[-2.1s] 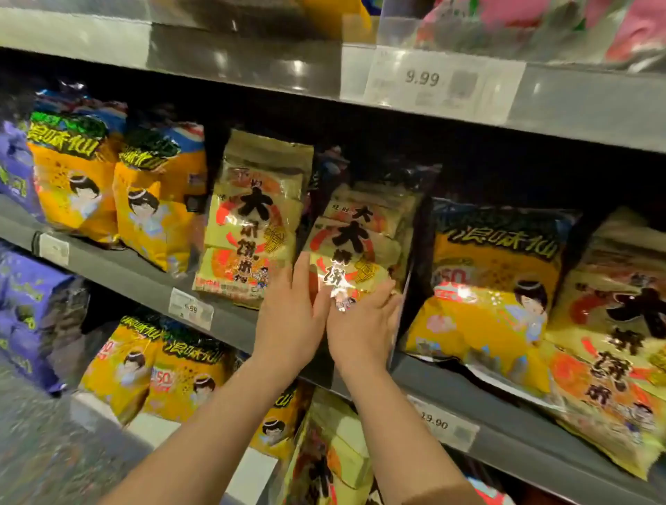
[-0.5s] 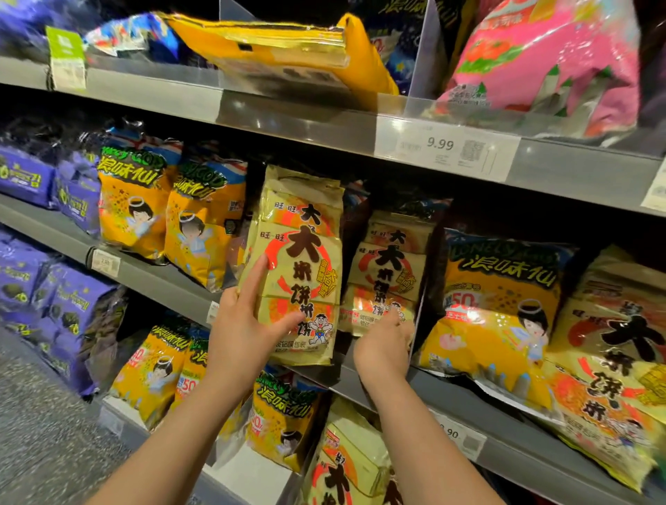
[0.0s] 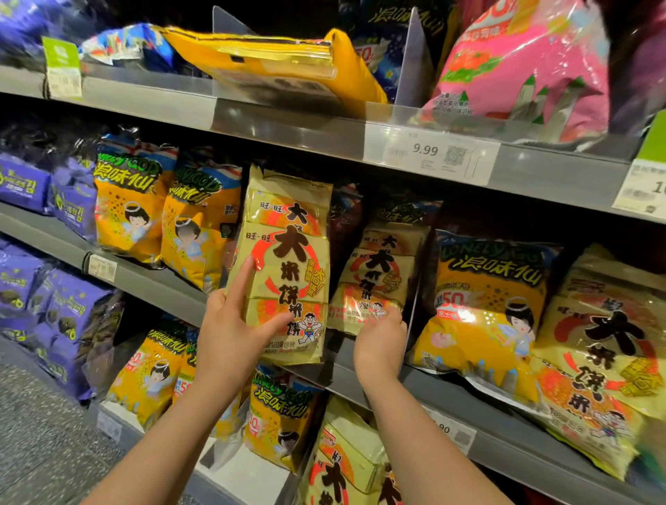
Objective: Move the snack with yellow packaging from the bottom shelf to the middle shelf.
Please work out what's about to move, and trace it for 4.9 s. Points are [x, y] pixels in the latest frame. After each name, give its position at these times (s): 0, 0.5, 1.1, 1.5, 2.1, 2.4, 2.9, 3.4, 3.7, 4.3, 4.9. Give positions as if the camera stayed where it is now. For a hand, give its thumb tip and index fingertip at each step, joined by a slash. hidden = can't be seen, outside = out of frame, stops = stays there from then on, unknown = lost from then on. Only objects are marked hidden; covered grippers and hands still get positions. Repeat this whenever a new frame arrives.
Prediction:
pale yellow rice cracker pack: [286, 267] [270, 267] [271, 275] [269, 281] [268, 282] [257, 282] [305, 290] [466, 462] outside outside outside
pale yellow rice cracker pack: [375, 279] [372, 297] [374, 301] [372, 301] [361, 278] [344, 266] [404, 292] [522, 403] [601, 435] outside hidden
pink Lonely God snack bag: [643, 73] [643, 73] [643, 73] [643, 73] [643, 73] [643, 73] [643, 73] [643, 73] [643, 73] [643, 73] [647, 59]
left hand: [294, 310]/[249, 248] [278, 313]/[230, 250] [279, 324]/[229, 258] [276, 331]/[225, 265] [277, 332]/[227, 265] [268, 332]/[212, 266] [314, 335]/[240, 270] outside/[363, 397] unknown
right hand: [381, 319]/[393, 301] [357, 326]/[370, 308] [375, 376]/[380, 345] [352, 351]/[377, 337] [335, 320]/[371, 322] [318, 333]/[356, 322] [364, 356]/[387, 331] outside/[468, 460] outside outside outside

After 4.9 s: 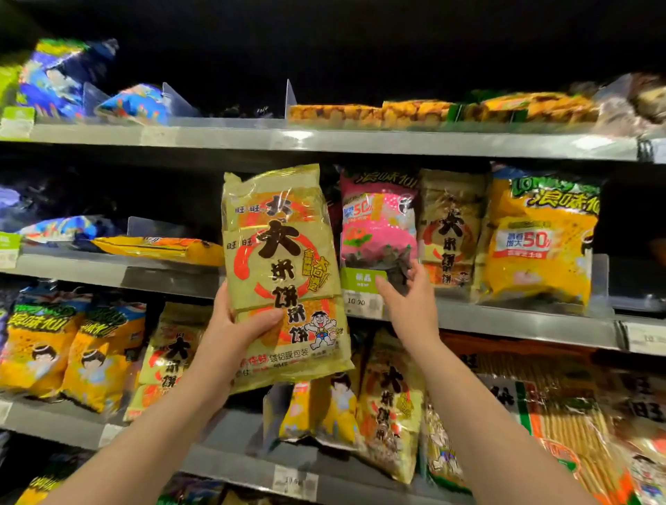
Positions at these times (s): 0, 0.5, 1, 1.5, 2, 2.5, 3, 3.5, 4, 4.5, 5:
pale yellow rice cracker pack: [283, 275] [290, 260] [279, 260] [258, 285] [148, 363] [92, 474] [119, 427] [121, 425] [121, 427] [128, 426] [139, 416]
pink Lonely God snack bag: [378, 227] [378, 219] [380, 213] [363, 227] [315, 305] [249, 427] [235, 381] [242, 385] [236, 392] [250, 380] [248, 385]
left hand: [283, 314]/[258, 273] [293, 294]/[271, 264] [279, 297]/[258, 263] [266, 327]/[236, 287] [139, 427]/[120, 366] outside/[53, 462] [105, 475]/[89, 425] [109, 474]/[94, 426] [107, 474]/[94, 425] [117, 470]/[99, 424] [124, 468]/[110, 412]
right hand: [377, 273]/[409, 254] [396, 262]/[417, 233] [406, 232]/[405, 233] [397, 263]/[405, 283] [343, 377]/[355, 353] [268, 489]/[276, 478] [242, 414]/[251, 413] [244, 419]/[251, 418] [203, 426]/[208, 405] [213, 421]/[241, 412] [214, 416]/[227, 394]

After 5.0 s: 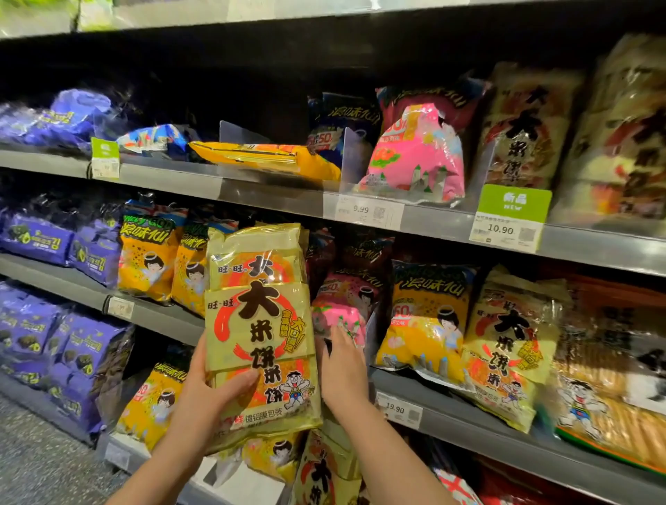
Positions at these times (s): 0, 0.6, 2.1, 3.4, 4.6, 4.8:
pale yellow rice cracker pack: [260, 331] [339, 266] [425, 152] [409, 188] [538, 118] [535, 118]
pale yellow rice cracker pack: hidden hidden [575, 106] [563, 123] hidden hidden
left hand: [258, 381]/[229, 323] [366, 337]/[314, 270] [455, 179]/[418, 161] [435, 218]/[405, 195] [523, 181]/[509, 144] [500, 169]/[509, 130]
right hand: [321, 338]/[330, 318] [368, 322]/[390, 289] [600, 137]/[628, 125] [512, 188]/[517, 173] [568, 163]/[602, 129] [563, 163]/[585, 145]

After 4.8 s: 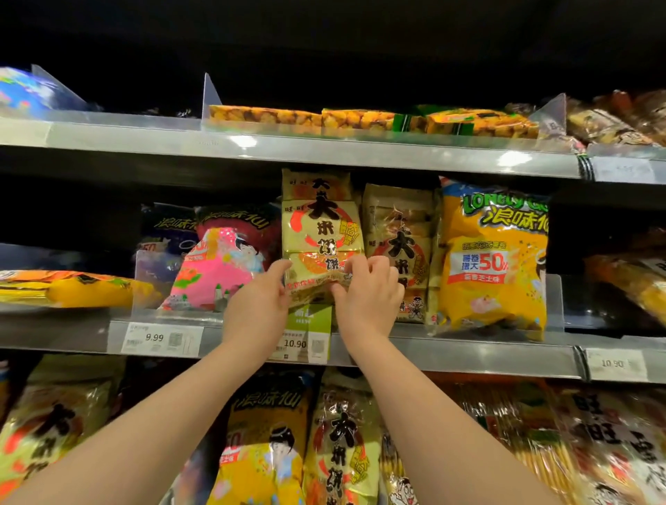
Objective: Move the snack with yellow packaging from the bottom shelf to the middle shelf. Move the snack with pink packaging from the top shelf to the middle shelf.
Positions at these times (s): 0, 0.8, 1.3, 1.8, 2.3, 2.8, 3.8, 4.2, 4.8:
pink Lonely God snack bag: [146, 479] [146, 479] [146, 479] [146, 479] [138, 447] [130, 441] stops
pink Lonely God snack bag: [221, 262] [221, 262] [221, 262] [221, 262] [221, 262] [221, 262] [221, 262] [221, 262] [183, 263]
left hand: [285, 288]/[288, 254] [295, 300]/[307, 284] [237, 362]/[245, 342] [137, 457]/[143, 431] [146, 460]/[133, 442] [144, 469]/[106, 458] [131, 470]/[137, 442] [162, 378]/[157, 348] [213, 286]/[181, 271]
right hand: [335, 279]/[348, 265] [342, 322]/[331, 285] [298, 399]/[283, 371] [154, 498]/[149, 474] outside/[178, 450] [132, 496]/[181, 458] [128, 484]/[156, 441] [166, 351]/[195, 330] [211, 297]/[254, 290]

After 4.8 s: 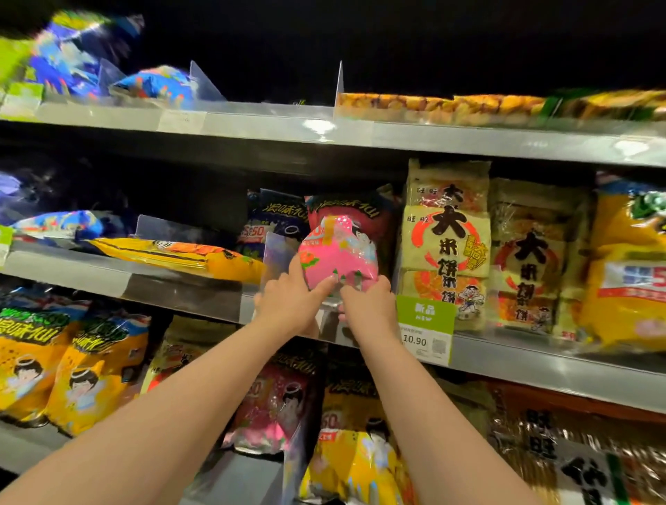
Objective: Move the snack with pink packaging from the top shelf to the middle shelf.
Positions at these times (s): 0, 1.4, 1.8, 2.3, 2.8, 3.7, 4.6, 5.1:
pink Lonely God snack bag: [341, 248] [278, 362] [242, 434] [253, 418] [259, 409] [259, 408] [253, 417] [256, 407]
pale yellow rice cracker pack: [182, 354] [182, 354] [182, 354] [182, 354] [182, 354] [173, 390] stops
left hand: [335, 273]/[301, 255] [252, 473]/[207, 397] outside/[177, 459] [242, 480]/[208, 436] [253, 467]/[206, 417] [204, 438]/[179, 412] [170, 434]/[131, 405] [170, 437]/[121, 402]
right hand: [335, 283]/[367, 281] [309, 482]/[303, 487] outside outside/[278, 470] outside/[263, 456] [225, 481]/[244, 422] [184, 483]/[203, 430] [161, 465]/[196, 420]

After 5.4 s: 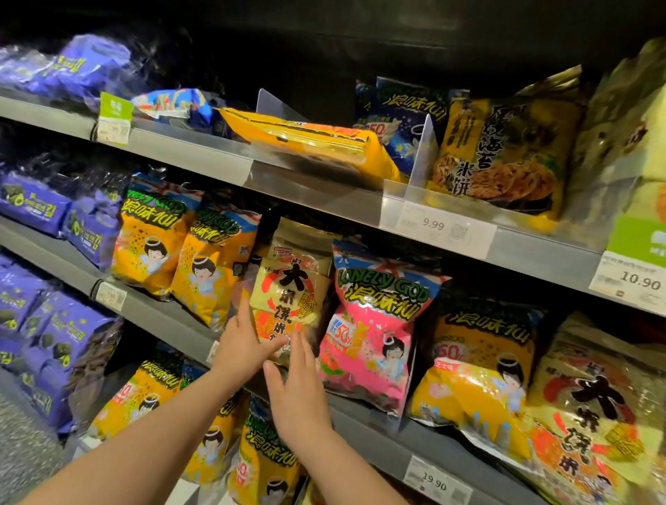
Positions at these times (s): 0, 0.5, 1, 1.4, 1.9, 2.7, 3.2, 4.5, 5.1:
pale yellow rice cracker pack: [291, 292] [294, 289] [246, 301] [275, 358] outside outside outside outside outside
left hand: [292, 333]/[244, 295] [264, 307]/[251, 319] [173, 306]/[178, 334] [189, 381]/[182, 423] outside/[530, 394] outside outside outside outside
right hand: [266, 357]/[293, 321] [267, 352]/[297, 318] [241, 346]/[294, 316] [250, 420]/[325, 361] outside outside outside outside outside

